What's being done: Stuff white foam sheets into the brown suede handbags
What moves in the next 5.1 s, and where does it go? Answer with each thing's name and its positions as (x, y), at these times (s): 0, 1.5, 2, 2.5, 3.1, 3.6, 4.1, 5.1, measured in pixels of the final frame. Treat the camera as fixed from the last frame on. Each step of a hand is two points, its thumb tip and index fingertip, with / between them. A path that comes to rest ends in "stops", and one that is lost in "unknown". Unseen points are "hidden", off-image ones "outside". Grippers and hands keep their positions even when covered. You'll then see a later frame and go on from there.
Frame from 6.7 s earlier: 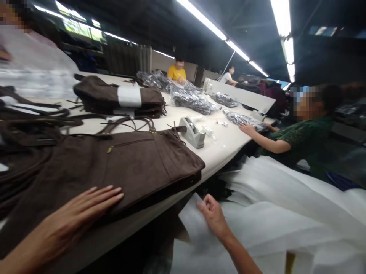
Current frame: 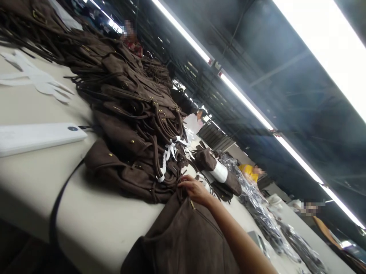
white foam strip: hidden (210, 187) (212, 198) (216, 215) (214, 236) (224, 240) (216, 234) outside
brown suede handbag: (180, 240) (190, 227) (190, 227) (185, 242) (184, 242) (189, 236) stops
right hand: (188, 189)/(178, 187) (214, 186)/(214, 188) unknown

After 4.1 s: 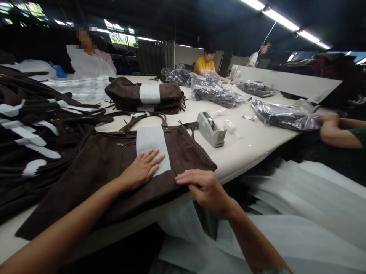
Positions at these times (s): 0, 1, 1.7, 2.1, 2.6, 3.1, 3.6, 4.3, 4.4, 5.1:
white foam strip: (153, 150) (150, 190) (150, 173) (152, 173) (154, 170) (154, 169) (155, 170) (157, 168) (156, 167) (157, 160)
left hand: (158, 167)/(162, 157) (163, 191)/(166, 165) (140, 158)/(142, 167) (136, 159)/(138, 166) (149, 153)/(143, 159) (147, 153)/(142, 152) (145, 150)/(140, 135) (152, 154)/(158, 147) (156, 156)/(160, 146) (165, 159)/(163, 148)
right hand: (189, 184)/(177, 189) (131, 218)/(145, 218) (165, 149)/(154, 161) (162, 156)/(166, 161) (167, 164)/(168, 164) (169, 163)/(170, 150) (171, 164)/(162, 157) (169, 164)/(160, 159) (170, 168)/(161, 163) (214, 126)/(216, 129)

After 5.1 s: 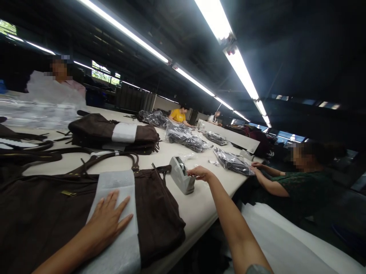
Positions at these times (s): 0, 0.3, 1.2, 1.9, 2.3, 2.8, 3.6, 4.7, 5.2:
white foam strip: (114, 218) (117, 218) (112, 230) (115, 232) (116, 234) (116, 234) (119, 218) (113, 234) (113, 236)
piece of clear tape: hidden (191, 174) (195, 187) (124, 185) (124, 190) (124, 194) hidden hidden hidden
piece of clear tape: hidden hidden hidden hidden hidden hidden hidden (155, 184) (136, 190)
left hand: (128, 215)/(127, 198) (128, 214)/(127, 198) (128, 216)/(128, 200) (129, 218)/(129, 198) (129, 219)/(128, 197) (129, 219)/(129, 200) (128, 213)/(124, 202) (129, 216)/(126, 205) (123, 222)/(128, 206)
right hand: (187, 172)/(189, 175) (190, 172)/(191, 175) (194, 182)/(194, 189) (124, 182)/(123, 182) (123, 186)/(126, 185) (120, 195)/(132, 194) (188, 171)/(191, 175) (154, 180)/(155, 184) unknown

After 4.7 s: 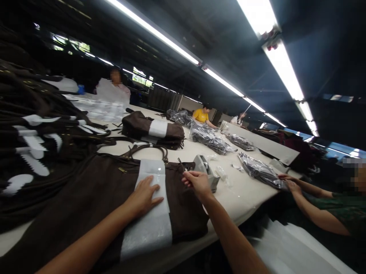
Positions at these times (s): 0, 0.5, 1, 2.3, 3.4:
white foam strip: (149, 209) (149, 211) (150, 212) (149, 200) (151, 211)
piece of clear tape: (184, 177) (167, 178) (151, 180) hidden hidden
left hand: (160, 199)/(158, 190) (157, 202)/(160, 190) (157, 202)/(159, 190) (155, 196)/(157, 189) (151, 206)/(155, 191)

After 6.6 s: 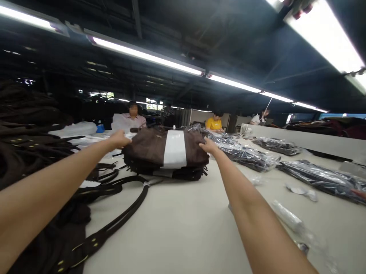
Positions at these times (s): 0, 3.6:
white foam strip: (175, 148) (180, 165)
brown suede handbag: (165, 148) (168, 166)

